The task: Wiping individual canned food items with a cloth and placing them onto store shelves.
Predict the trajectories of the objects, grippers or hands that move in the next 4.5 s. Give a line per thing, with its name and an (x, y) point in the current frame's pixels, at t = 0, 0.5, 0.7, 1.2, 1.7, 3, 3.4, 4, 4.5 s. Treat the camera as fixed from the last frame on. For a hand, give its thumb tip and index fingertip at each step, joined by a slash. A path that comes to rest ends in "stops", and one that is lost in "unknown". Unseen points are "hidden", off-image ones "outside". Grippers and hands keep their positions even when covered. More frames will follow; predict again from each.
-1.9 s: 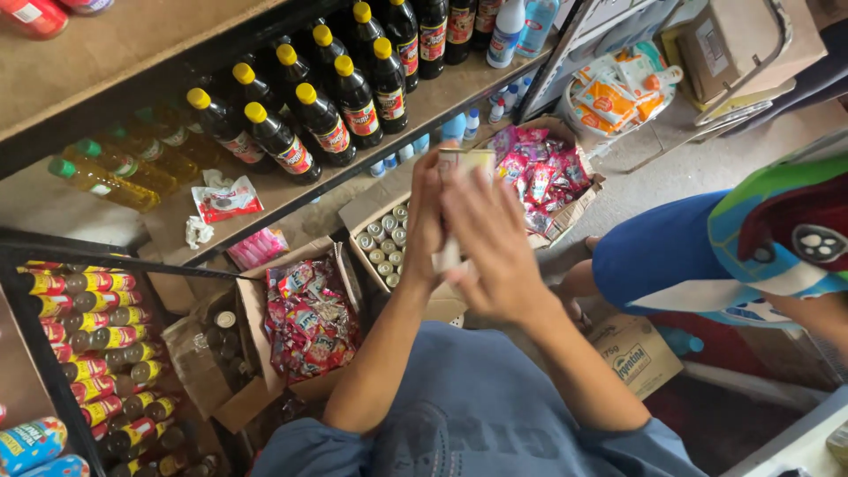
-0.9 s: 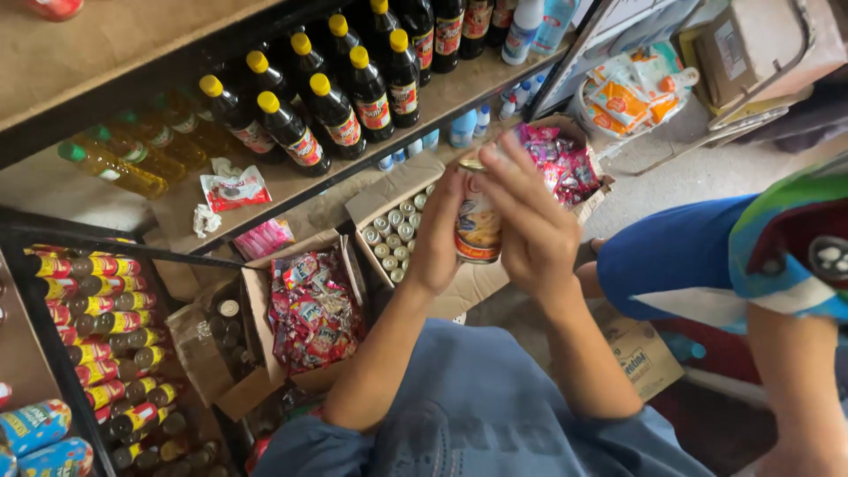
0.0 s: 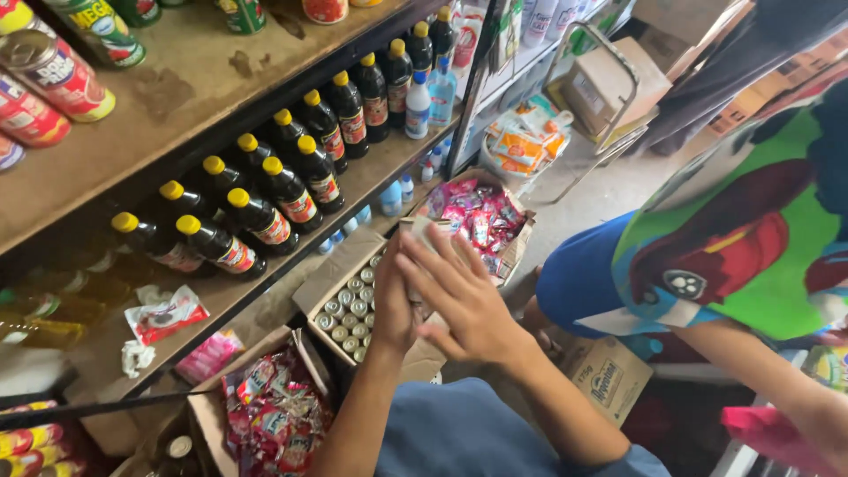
white and orange tuna can: (419, 265) (405, 256) (388, 260) (395, 262) (391, 264) (383, 259) (383, 257) (380, 267) (369, 266)
small white wiping cloth: (423, 232) (417, 197) (389, 215) (414, 211) hidden (384, 246) (384, 241) (390, 207) (361, 238)
left hand: (400, 250)/(423, 221) (396, 251)/(398, 211) (372, 236)/(394, 208) (396, 258)/(389, 220) (384, 283)/(386, 218) (351, 224)/(397, 220) (377, 262)/(397, 210) (362, 245)/(379, 221) (337, 243)/(357, 205)
right hand: (418, 333)/(400, 254) (403, 306)/(397, 214) (381, 327)/(366, 248) (408, 304)/(402, 225) (365, 356)/(343, 272) (373, 358)/(354, 277) (375, 346)/(360, 264) (380, 330)/(370, 231) (364, 355)/(341, 267)

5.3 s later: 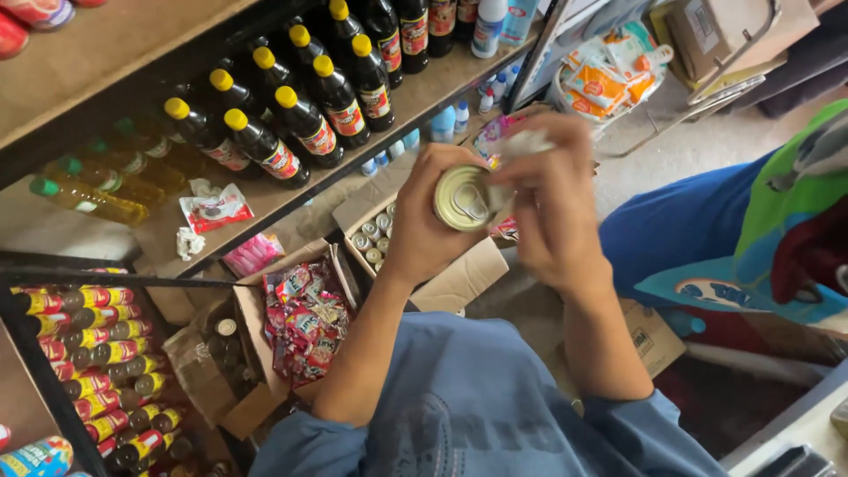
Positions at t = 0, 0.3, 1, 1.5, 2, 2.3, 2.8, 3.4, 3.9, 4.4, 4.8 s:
white and orange tuna can: (462, 199) (454, 184) (472, 202) (439, 183) (457, 186) (458, 188) (455, 192) (463, 193) (393, 163) (408, 184) (417, 181)
small white wiping cloth: (517, 159) (485, 183) (483, 183) (460, 178) (464, 169) (479, 158) (471, 172) (473, 173) (467, 169) (438, 185) (438, 186)
left hand: (508, 219)/(483, 165) (479, 199)/(465, 152) (483, 208)/(478, 175) (466, 201)/(450, 157) (479, 194)/(467, 158) (471, 197)/(468, 160) (474, 200)/(467, 162) (475, 197)/(475, 163) (403, 159)/(375, 128) (371, 160)/(403, 162) (392, 157)/(420, 158)
right hand: (529, 184)/(496, 180) (481, 200)/(477, 176) (499, 178)/(482, 180) (463, 214)/(451, 208) (477, 185)/(469, 182) (484, 169)/(478, 166) (474, 188)/(463, 185) (468, 185)/(461, 184) (480, 184)/(482, 163) (438, 196)/(422, 201) (440, 193)/(427, 199)

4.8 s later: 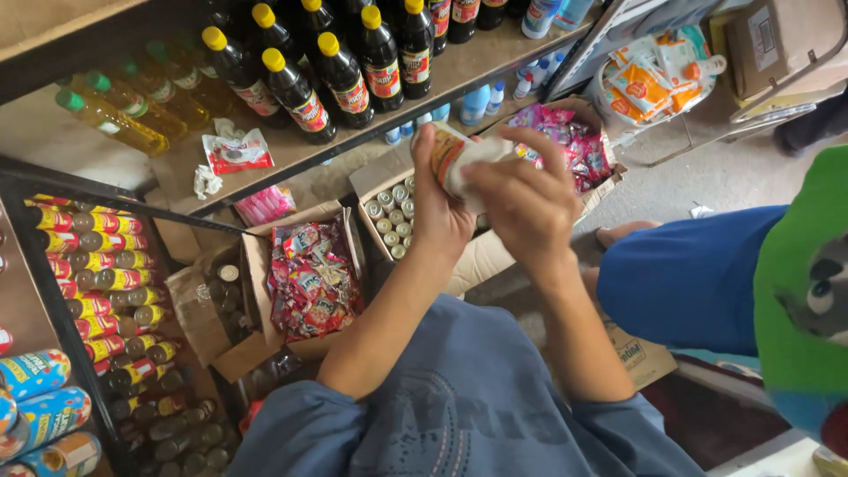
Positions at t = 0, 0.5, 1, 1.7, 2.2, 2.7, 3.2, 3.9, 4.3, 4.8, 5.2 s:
white and orange tuna can: (450, 158) (452, 159) (451, 154) (456, 154) (463, 159) (422, 151) (322, 137) (376, 202) (378, 198) (382, 200) hidden
small white wiping cloth: (480, 162) (465, 177) (452, 188) (457, 193) (461, 182) (428, 172) (381, 153) hidden hidden hidden (373, 191)
left hand: (430, 128)/(457, 134) (418, 123)/(453, 137) (418, 119)/(460, 130) (428, 123)/(471, 137) (442, 127)/(486, 142) (389, 113)/(433, 125) (326, 120)/(307, 116) (382, 213)/(372, 193) (381, 209)/(372, 193) (381, 216)/(384, 201) (373, 194)/(368, 182)
right hand: (481, 170)/(466, 174) (486, 175)/(466, 183) (465, 173)/(453, 187) (476, 188)/(461, 197) (475, 168)/(459, 184) (437, 159)/(429, 173) (391, 156)/(377, 152) (381, 216)/(378, 209) (383, 215)/(382, 204) (383, 216)/(385, 201) (372, 186)/(368, 190)

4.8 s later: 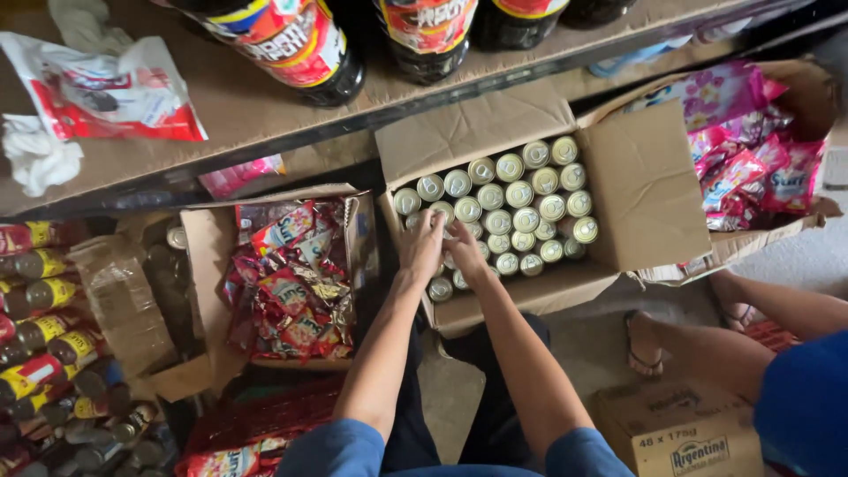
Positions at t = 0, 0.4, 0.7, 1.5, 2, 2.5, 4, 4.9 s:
small white wiping cloth: hidden (439, 241) (362, 351) hidden hidden hidden hidden hidden
left hand: (430, 241)/(443, 217) (438, 259)/(435, 232) (367, 431)/(334, 383) unknown
right hand: (434, 242)/(442, 209) (441, 233)/(428, 232) (416, 269)/(385, 276) unknown

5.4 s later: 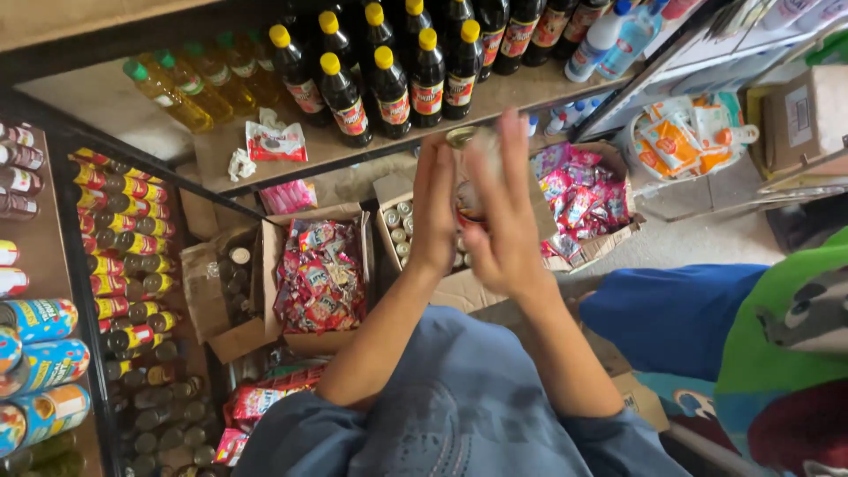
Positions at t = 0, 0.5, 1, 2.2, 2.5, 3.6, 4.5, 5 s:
small white wiping cloth: (485, 159) (487, 146) (451, 184) (463, 175) (482, 156) (451, 168) (466, 151) (478, 152)
white and orange tuna can: (469, 175) (462, 172) (437, 164) (434, 177) (455, 191) (445, 172) stops
left hand: (448, 150)/(455, 124) (445, 156)/(464, 167) (415, 149)/(429, 138) (400, 160)/(419, 129) (432, 169)/(445, 144) (416, 145)/(458, 137) (427, 163)/(447, 155) (427, 158)/(454, 143)
right hand: (465, 238)/(469, 143) (473, 204)/(496, 112) (434, 263)/(439, 183) (457, 247)/(462, 160) (461, 232)/(476, 135) (428, 254)/(416, 186) (446, 229)/(476, 132) (451, 228)/(490, 129)

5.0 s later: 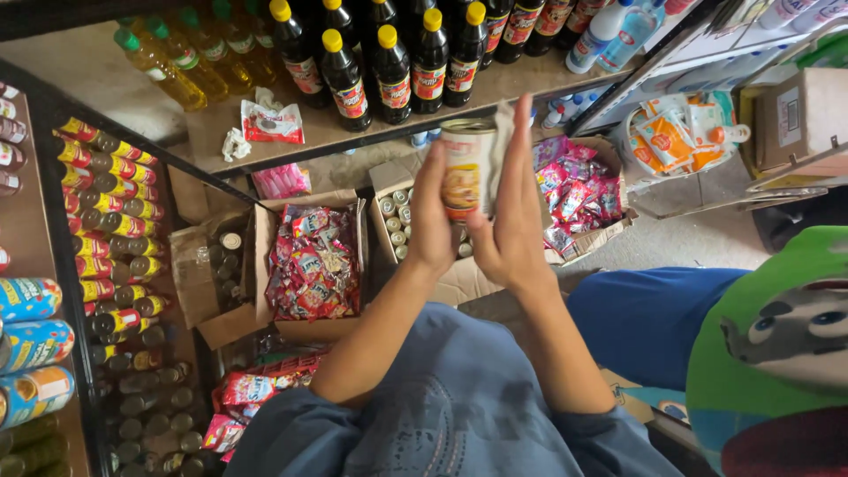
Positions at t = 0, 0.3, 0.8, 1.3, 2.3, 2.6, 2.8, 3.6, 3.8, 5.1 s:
small white wiping cloth: (502, 146) (500, 158) (513, 151) (469, 180) (471, 147) (457, 158) (481, 158) (488, 161) (470, 187) (481, 186)
white and orange tuna can: (466, 170) (475, 170) (476, 164) (456, 154) (470, 163) (451, 153) (454, 174) (471, 178) (465, 168) (480, 198)
left hand: (444, 149)/(472, 135) (449, 153)/(468, 135) (429, 148)/(473, 127) (430, 133)/(442, 127) (433, 142)/(477, 129) (412, 134)/(447, 111) (421, 152)/(453, 119) (449, 149)/(481, 145) (431, 147)/(448, 142) (517, 202)/(497, 156)
right hand: (470, 223)/(514, 122) (462, 231)/(487, 134) (476, 208)/(502, 117) (447, 261)/(444, 175) (454, 221)/(463, 124) (447, 249)/(433, 175) (467, 217)/(480, 125) (479, 226)/(507, 132) (454, 269)/(435, 204) (513, 191)/(492, 182)

